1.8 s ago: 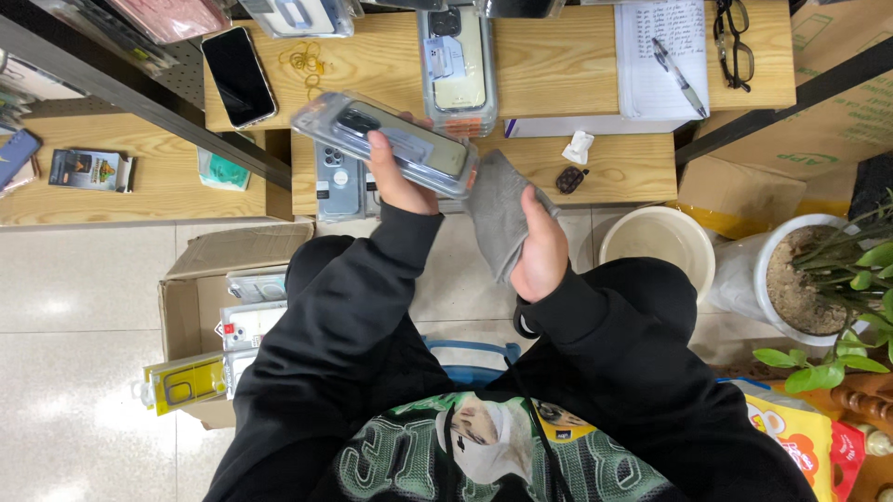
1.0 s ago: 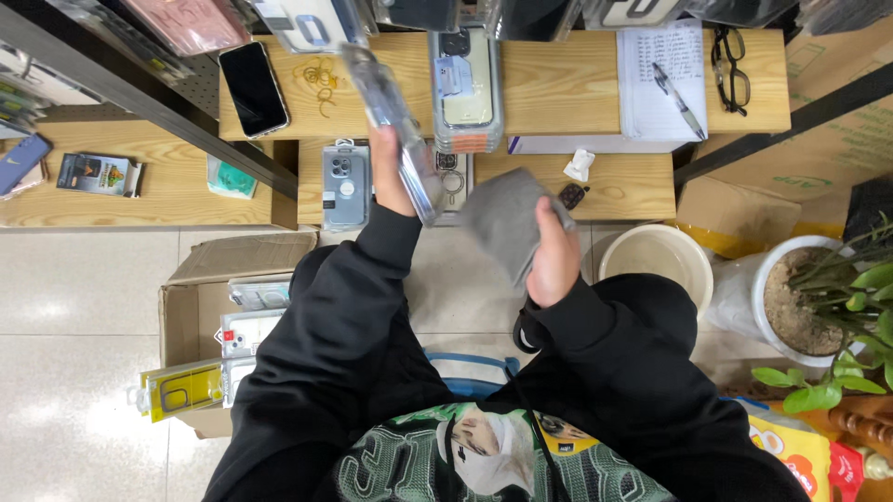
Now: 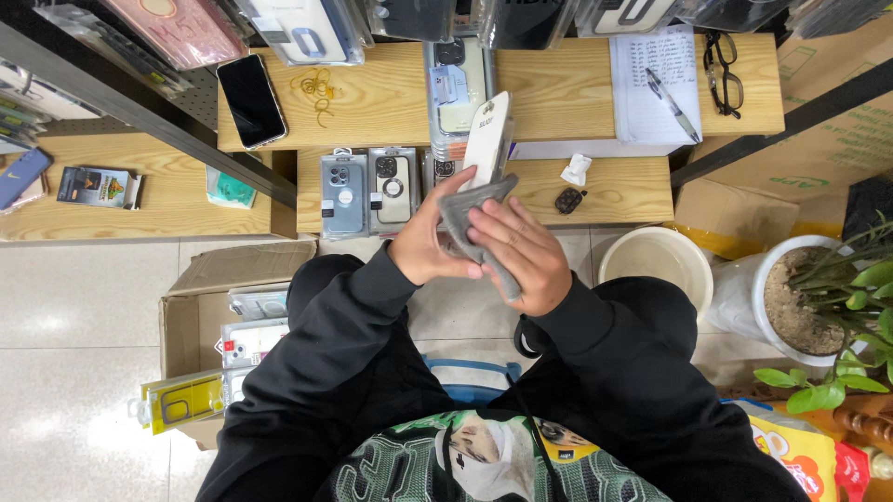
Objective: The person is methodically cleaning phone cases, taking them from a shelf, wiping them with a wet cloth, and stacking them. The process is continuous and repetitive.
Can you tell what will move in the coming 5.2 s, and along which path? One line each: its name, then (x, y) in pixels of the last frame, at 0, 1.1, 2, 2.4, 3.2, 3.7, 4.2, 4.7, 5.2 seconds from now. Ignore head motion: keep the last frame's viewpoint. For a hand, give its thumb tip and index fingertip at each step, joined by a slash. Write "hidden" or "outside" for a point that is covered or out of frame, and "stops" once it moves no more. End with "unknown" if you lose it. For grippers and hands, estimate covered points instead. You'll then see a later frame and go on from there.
grey cleaning cloth: (474, 223) (494, 230) (573, 200) (560, 178) (525, 228) (518, 234) (446, 257) (489, 197) (516, 198)
phone case in white-backed SULADA package: (481, 160) (487, 194) (517, 232) (532, 245) (459, 226) (419, 214) (437, 212) (475, 252) (448, 219)
left hand: (484, 283)/(470, 173) (490, 296)/(478, 197) (491, 327)/(513, 231) (482, 340)/(522, 248) (399, 210)/(413, 157) (377, 161)/(430, 151) (393, 184)/(430, 156) (445, 218)/(482, 203) (395, 177)/(452, 164)
right hand: (482, 274)/(469, 236) (488, 250)/(481, 217) (611, 198)/(563, 179) (585, 158)/(563, 182) (497, 216)/(490, 221) (543, 195)/(563, 207) (423, 335)/(406, 277) (459, 263)/(457, 202) (530, 238)/(515, 190)

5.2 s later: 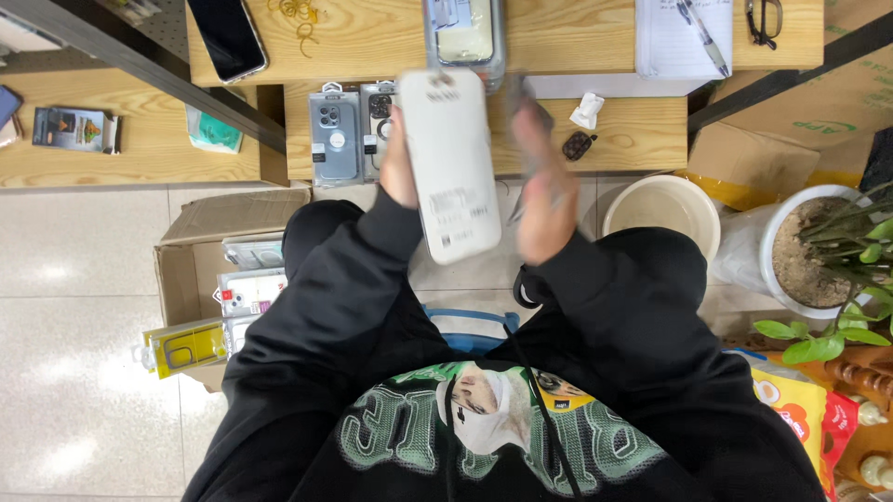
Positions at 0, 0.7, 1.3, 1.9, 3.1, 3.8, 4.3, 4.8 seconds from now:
grey cleaning cloth: (525, 139) (479, 158) (497, 151) (507, 145) (535, 142) (441, 201) (499, 228) (499, 184)
phone case in white-backed SULADA package: (449, 165) (471, 197) (481, 206) (481, 206) (459, 173) (384, 139) (398, 132) (475, 64)
left hand: (391, 117)/(454, 102) (433, 136)/(487, 130) (453, 162)/(492, 188) (458, 160)/(492, 154) (413, 139)/(462, 113) (316, 111)/(366, 85) (350, 90)/(393, 88) (463, 50)/(427, 13)
right hand: (539, 184)/(524, 131) (457, 231)/(447, 162) (458, 230)/(454, 160) (470, 208)/(462, 153) (580, 169)/(538, 106) (435, 273)/(419, 220) (515, 194)/(491, 197) (501, 133)/(527, 85)

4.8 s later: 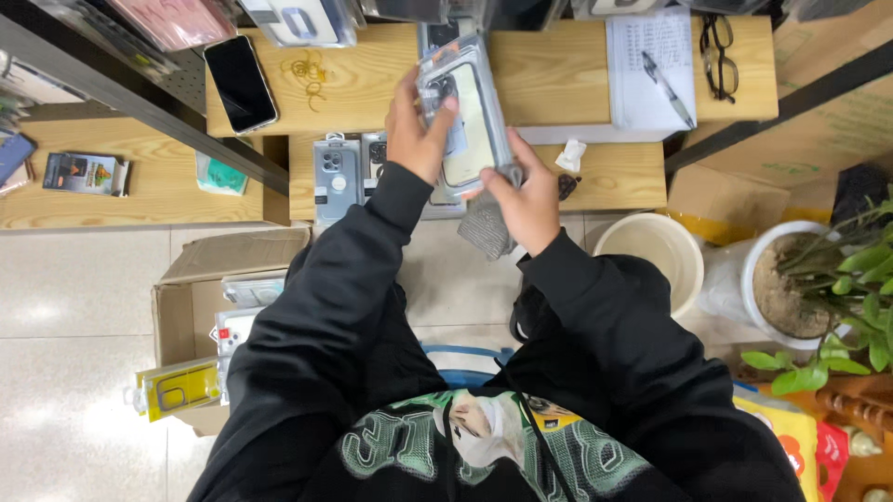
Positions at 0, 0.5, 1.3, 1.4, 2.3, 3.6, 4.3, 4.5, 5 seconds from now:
grey cleaning cloth: (488, 223) (499, 169) (480, 157) (473, 151) (501, 152) (523, 134) (587, 116) (590, 124) (576, 144)
phone case in white-backed SULADA package: (463, 117) (450, 57) (449, 72) stops
left hand: (453, 106)/(419, 73) (476, 125)/(451, 50) (472, 143)/(454, 144) (465, 133)/(449, 135) (473, 130)/(472, 136) (438, 136)/(445, 138) (438, 204)/(446, 223) (446, 217)/(448, 222) (459, 215)/(455, 220)
right hand: (488, 177)/(511, 134) (483, 116)/(498, 98) (527, 126)/(509, 136) (519, 134)/(513, 148) (540, 115)/(536, 121) (569, 124)/(545, 115) (640, 98)/(620, 88) (644, 98)/(620, 88) (632, 132)/(614, 117)

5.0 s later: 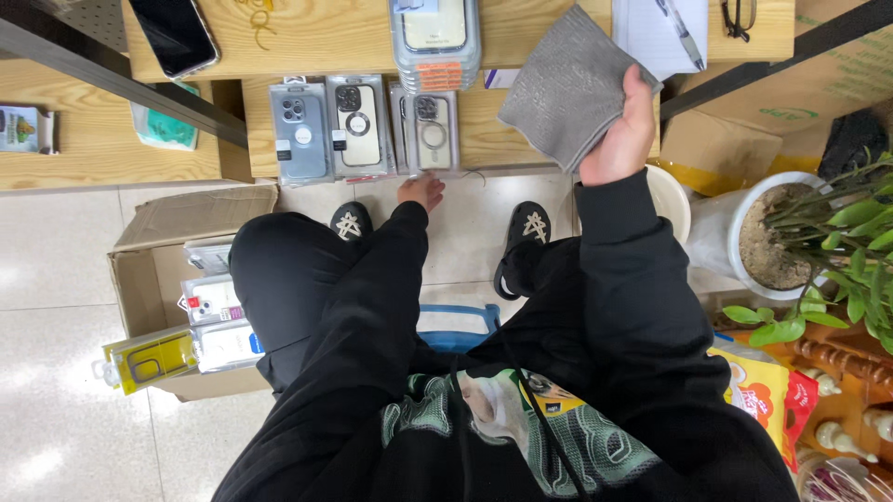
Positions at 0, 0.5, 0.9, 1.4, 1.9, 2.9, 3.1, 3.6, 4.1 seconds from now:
grey cleaning cloth: (572, 89) (684, 54) (581, 66) (508, 79) (525, 74) (419, 191) (401, 210) (460, 125) (471, 130)
purple-trimmed ring phone case in clear box: (433, 132) (612, 211) (581, 70) (403, 134) (448, 230) (392, 129) (343, 102) (424, 205) (415, 215)
left hand: (439, 169)/(435, 174) (511, 213)/(498, 176) (489, 170)/(470, 105) (415, 121)/(438, 75) (446, 138)/(486, 139) (335, 95)/(429, 72) (273, 68)/(387, 34) (459, 172)/(476, 124) (448, 164)/(460, 112)
right hand: (637, 75)/(616, 55) (721, 57)/(715, 56) (544, 56)/(566, 37) (469, 123)/(489, 84) (495, 164)/(503, 86) (402, 277)/(371, 239) (410, 292)/(370, 262) (474, 236)/(441, 152) (458, 232)/(450, 142)

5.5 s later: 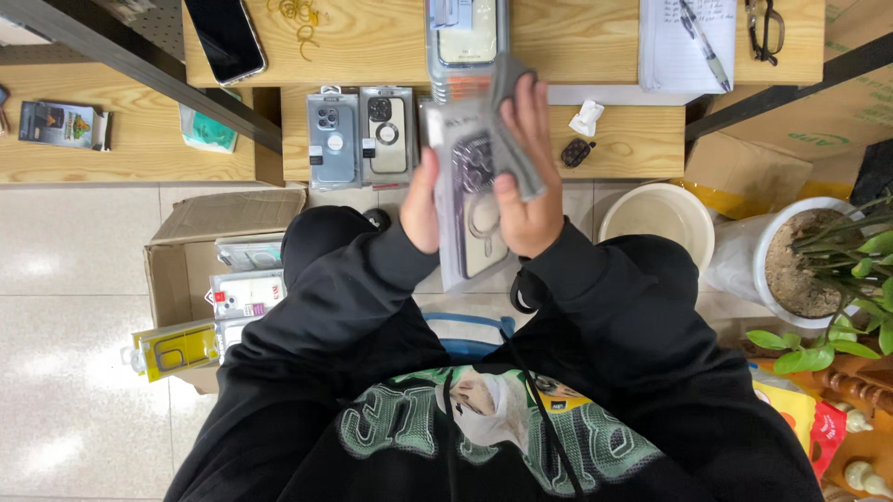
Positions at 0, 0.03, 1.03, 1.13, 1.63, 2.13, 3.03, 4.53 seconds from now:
grey cleaning cloth: (513, 123) (508, 126) (571, 122) (565, 127) (478, 214) (566, 151) (488, 199) (485, 177)
purple-trimmed ring phone case in clear box: (472, 192) (465, 184) (490, 191) (487, 191) (399, 129) (473, 178) (366, 94) (459, 169)
left hand: (429, 153)/(488, 135) (421, 146)/(483, 127) (437, 141)/(468, 121) (433, 136)/(467, 118) (341, 95)/(368, 77) (423, 133)/(446, 113) (278, 112)/(322, 53) (412, 137)/(466, 127)
right hand: (504, 182)/(508, 112) (497, 186)/(503, 118) (568, 161)/(566, 100) (566, 168)/(561, 108) (492, 262)/(467, 215) (599, 162)/(564, 104) (517, 197)/(508, 169) (451, 263)/(438, 199)

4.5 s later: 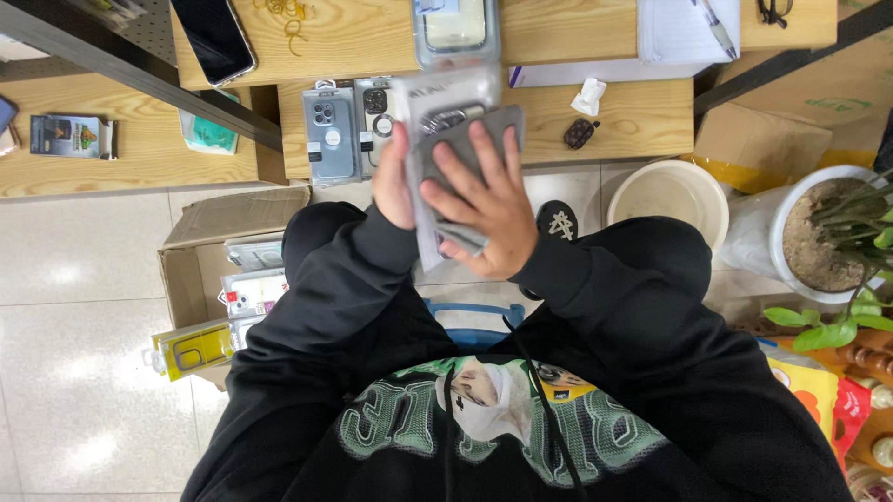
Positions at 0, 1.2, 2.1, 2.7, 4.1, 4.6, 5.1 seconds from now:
grey cleaning cloth: (472, 167) (466, 169) (514, 149) (460, 146) (465, 147) (437, 214) (509, 185)
purple-trimmed ring phone case in clear box: (446, 160) (450, 163) (431, 158) (443, 171) (448, 172) (378, 128) (364, 123)
left hand: (396, 131)/(451, 118) (406, 128)/(462, 119) (435, 120)/(420, 75) (439, 130)/(429, 91) (433, 132)/(427, 89) (322, 74)/(368, 77) (265, 96)/(323, 74)
right hand: (443, 256)/(425, 193) (451, 247)/(423, 186) (527, 179)/(496, 124) (451, 216)/(444, 156) (476, 205)/(453, 150) (440, 254)/(414, 225) (542, 200)/(554, 188)

